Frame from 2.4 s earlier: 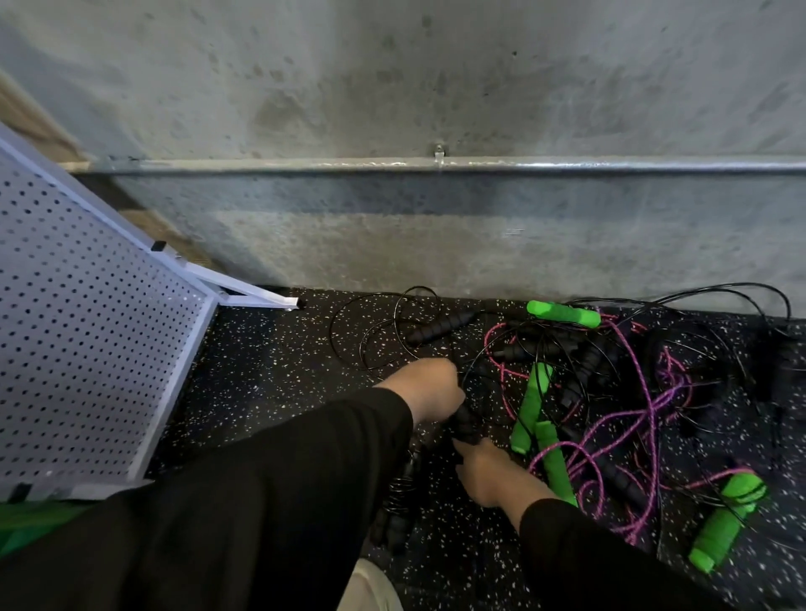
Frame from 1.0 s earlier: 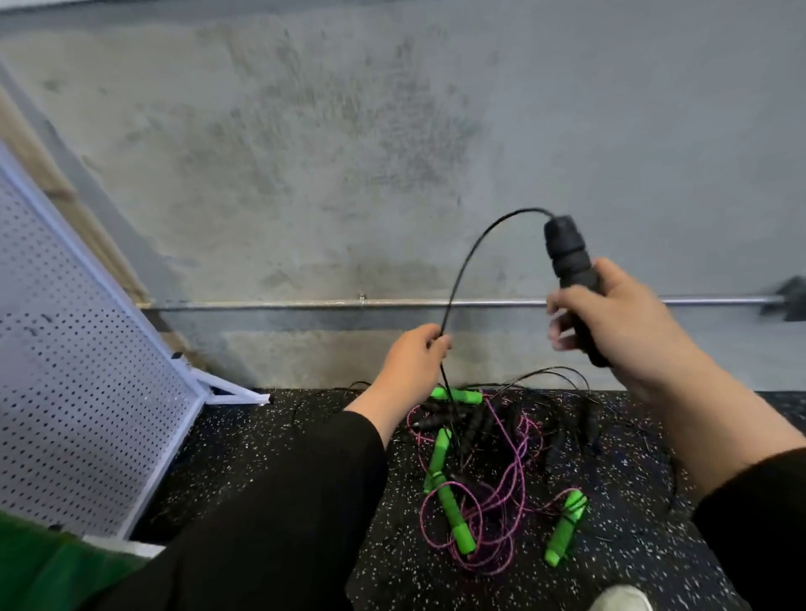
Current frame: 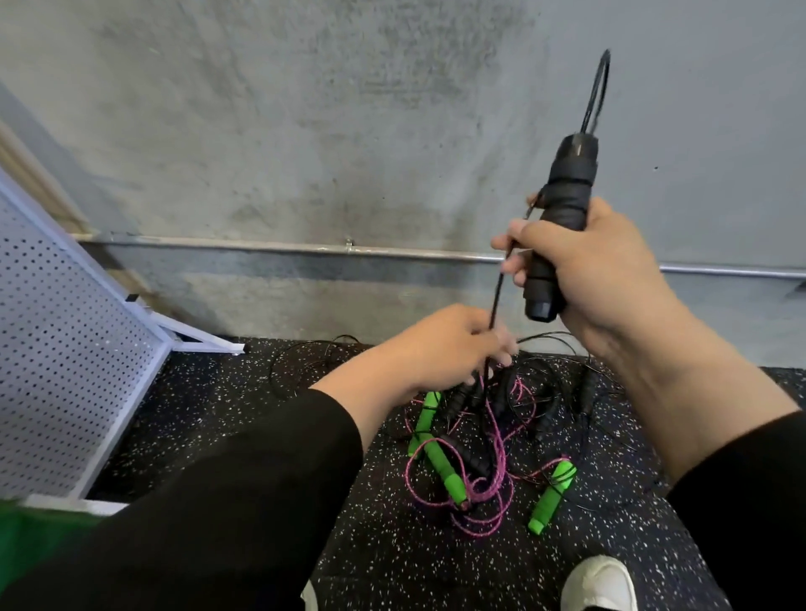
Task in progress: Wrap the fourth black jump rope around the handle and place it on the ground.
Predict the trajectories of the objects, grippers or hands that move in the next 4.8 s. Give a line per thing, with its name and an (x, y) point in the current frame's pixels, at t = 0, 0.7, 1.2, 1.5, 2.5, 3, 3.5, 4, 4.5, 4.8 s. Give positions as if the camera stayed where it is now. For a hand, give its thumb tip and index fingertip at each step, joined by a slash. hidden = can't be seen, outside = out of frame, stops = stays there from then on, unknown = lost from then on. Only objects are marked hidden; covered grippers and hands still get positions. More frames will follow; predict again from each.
black jump rope with foam handles: (560, 224) (541, 252) (571, 235) (513, 296) (563, 251) (572, 236) (568, 237) (571, 243) (551, 252) (542, 260)
left hand: (500, 329)/(511, 346) (450, 257)/(461, 279) (487, 295)/(503, 312) (433, 238)/(458, 250) (472, 220)/(485, 246) (464, 191)/(404, 262) (446, 255)/(456, 239) (447, 262)/(455, 283) (456, 206)/(446, 250) (422, 235)/(423, 241)
right hand: (513, 223)/(531, 205) (503, 266)/(512, 241) (522, 235)/(540, 218) (478, 321)/(479, 293) (522, 259)/(536, 244) (529, 245)/(549, 223) (521, 237)/(544, 223) (527, 248)/(542, 228) (510, 269)/(524, 246) (506, 276)/(509, 255)

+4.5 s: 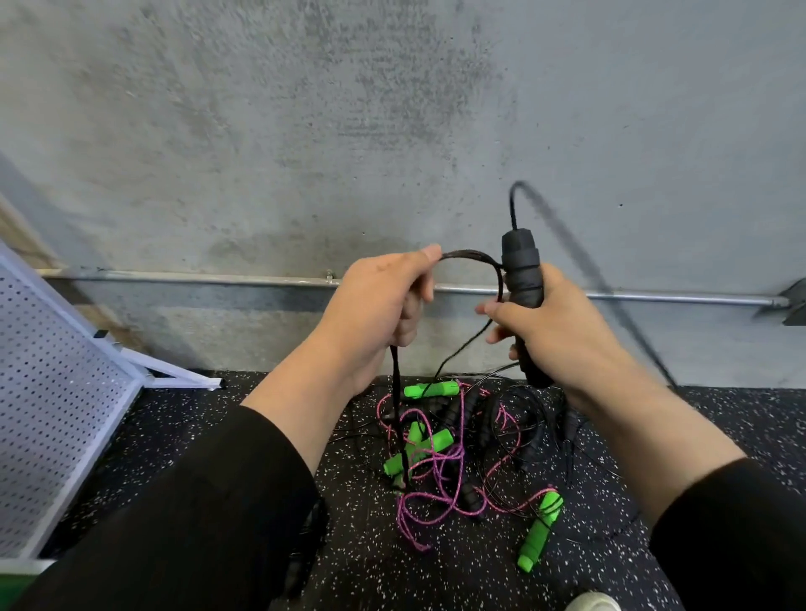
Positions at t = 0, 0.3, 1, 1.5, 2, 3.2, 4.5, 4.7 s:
black jump rope with foam handles: (525, 292) (518, 299) (525, 294) (526, 271) (497, 312) (531, 274) (456, 321) (446, 341)
left hand: (432, 250)/(423, 294) (401, 275)/(402, 280) (438, 272)/(455, 289) (475, 370)/(483, 380) (435, 269)/(457, 278) (485, 366)/(468, 315) (436, 259)/(436, 284) (441, 257)/(437, 278)
right hand: (487, 307)/(500, 284) (483, 315)/(486, 294) (482, 304)/(495, 288) (483, 284)/(495, 253) (465, 335)/(470, 311) (497, 280)/(504, 251) (428, 337)/(428, 313) (419, 368)/(413, 347)

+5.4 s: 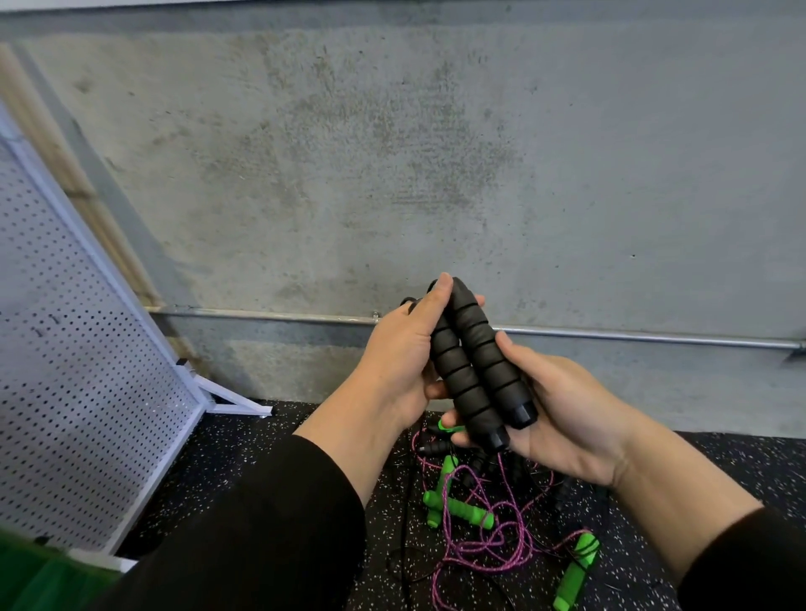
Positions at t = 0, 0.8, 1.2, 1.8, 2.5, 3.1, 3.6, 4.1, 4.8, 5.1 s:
black jump rope with foam handles: (475, 363) (504, 357) (520, 325) (507, 324) (486, 339) (495, 338) (496, 337) (500, 331) (532, 320) (514, 345)
left hand: (449, 277)/(476, 305) (405, 284)/(421, 275) (458, 285)/(477, 308) (472, 346)/(471, 358) (482, 320)/(472, 350) (474, 321)/(462, 340) (471, 317)/(469, 338) (474, 310)/(477, 334) (446, 306)/(454, 332) (435, 286)/(442, 264)
right hand: (489, 337)/(435, 369) (511, 334)/(461, 355) (535, 296)/(478, 315) (516, 302)/(491, 312) (478, 360)/(471, 318) (491, 338)/(497, 318) (497, 342)/(489, 343) (498, 341)/(485, 333) (512, 324)/(508, 333) (510, 358)/(497, 360)

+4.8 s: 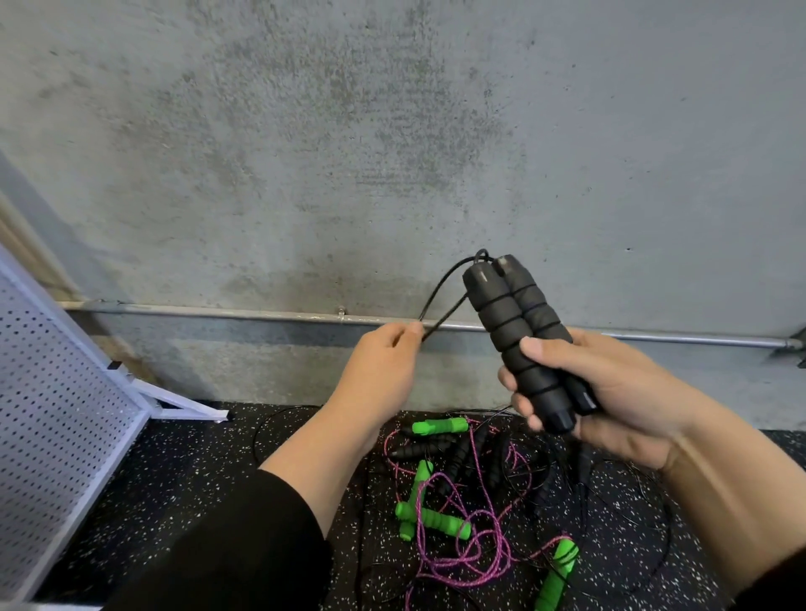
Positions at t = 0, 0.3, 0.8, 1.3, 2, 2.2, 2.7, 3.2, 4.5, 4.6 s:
black jump rope with foam handles: (526, 338) (507, 374) (518, 336) (480, 349) (480, 359) (486, 365) (500, 347) (472, 361) (458, 376) (459, 359)
left hand: (420, 315)/(430, 345) (407, 292)/(416, 263) (468, 343)/(484, 368) (461, 339)/(480, 371) (462, 328)/(454, 360) (467, 335)/(464, 364) (443, 321)/(462, 382) (448, 324)/(453, 353) (453, 327)/(449, 372) (445, 317)/(440, 355)
right hand: (506, 351)/(497, 355) (503, 397)/(483, 388) (493, 352)/(489, 355) (479, 379)/(463, 330) (479, 376)/(455, 355) (489, 394)/(460, 354) (510, 373)/(496, 316) (478, 336)/(470, 335) (445, 411)/(443, 328) (444, 386)/(457, 310)

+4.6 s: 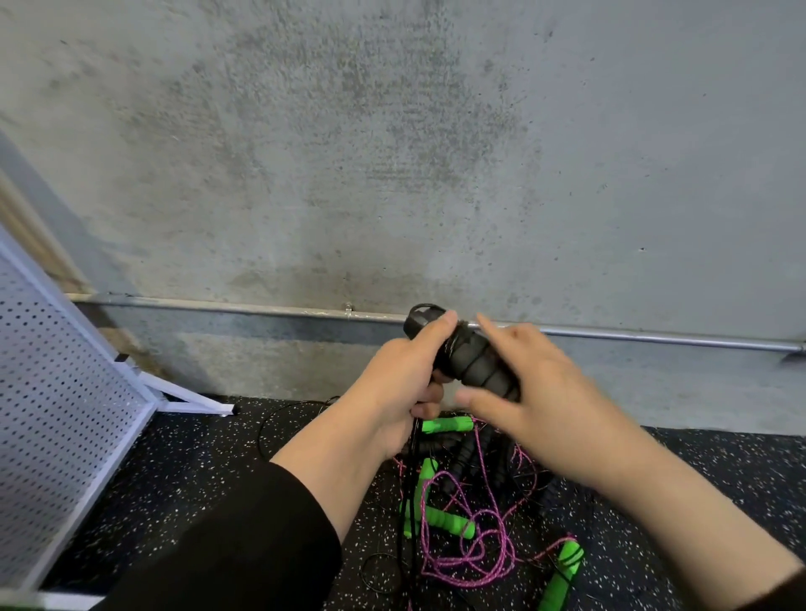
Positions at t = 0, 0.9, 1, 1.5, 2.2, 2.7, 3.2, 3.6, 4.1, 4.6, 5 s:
black jump rope with foam handles: (471, 358) (508, 322) (511, 325) (468, 352) (500, 312) (490, 337) (486, 344) (498, 328) (478, 344) (493, 347) (492, 341)
left hand: (456, 315)/(451, 353) (468, 315)/(490, 363) (463, 314)/(486, 369) (455, 321)/(452, 361) (456, 330)/(465, 355) (460, 321)/(466, 352) (452, 315)/(423, 349) (461, 316)/(473, 357) (462, 312)/(474, 364) (467, 312)/(453, 350) (459, 307)/(469, 370)
right hand: (456, 386)/(469, 308) (532, 317)/(521, 311) (523, 332)/(527, 315) (457, 397)/(457, 348) (529, 320)/(502, 327) (495, 384)/(506, 324) (520, 322)/(489, 333) (526, 318)/(502, 330) (479, 383)/(502, 318) (521, 330)/(474, 364) (516, 328)/(490, 342)

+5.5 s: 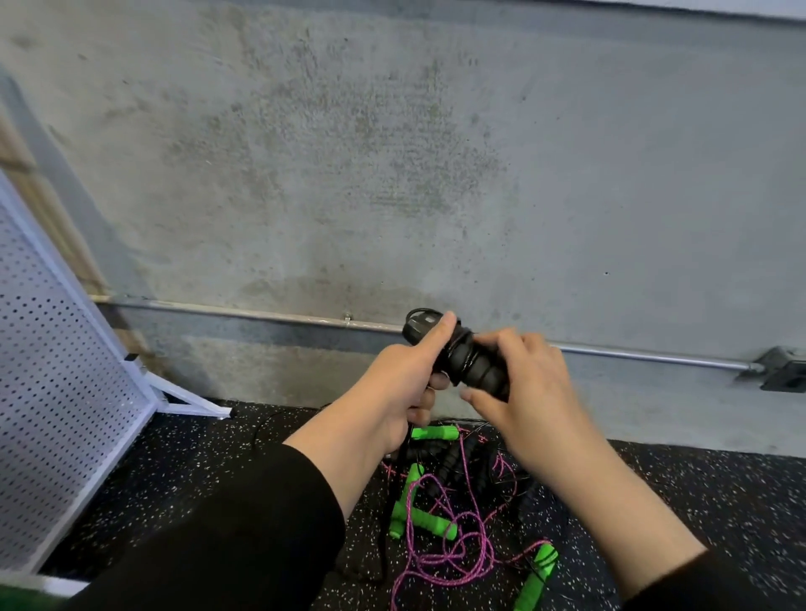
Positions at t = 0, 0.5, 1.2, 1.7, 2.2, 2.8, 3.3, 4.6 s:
black jump rope with foam handles: (463, 357) (478, 354) (506, 335) (465, 352) (483, 356) (485, 328) (468, 350) (466, 352)
left hand: (457, 312)/(452, 360) (458, 310)/(447, 348) (456, 302)/(478, 372) (454, 305)/(466, 354) (468, 317)/(468, 358) (447, 302)/(462, 363) (453, 314)/(446, 357) (462, 315)/(460, 357)
right hand: (460, 394)/(472, 344) (511, 340)/(455, 361) (528, 341)/(510, 330) (457, 395)/(477, 338) (512, 340)/(463, 371) (518, 335)/(491, 340) (468, 375)/(484, 319) (456, 391)/(477, 327)

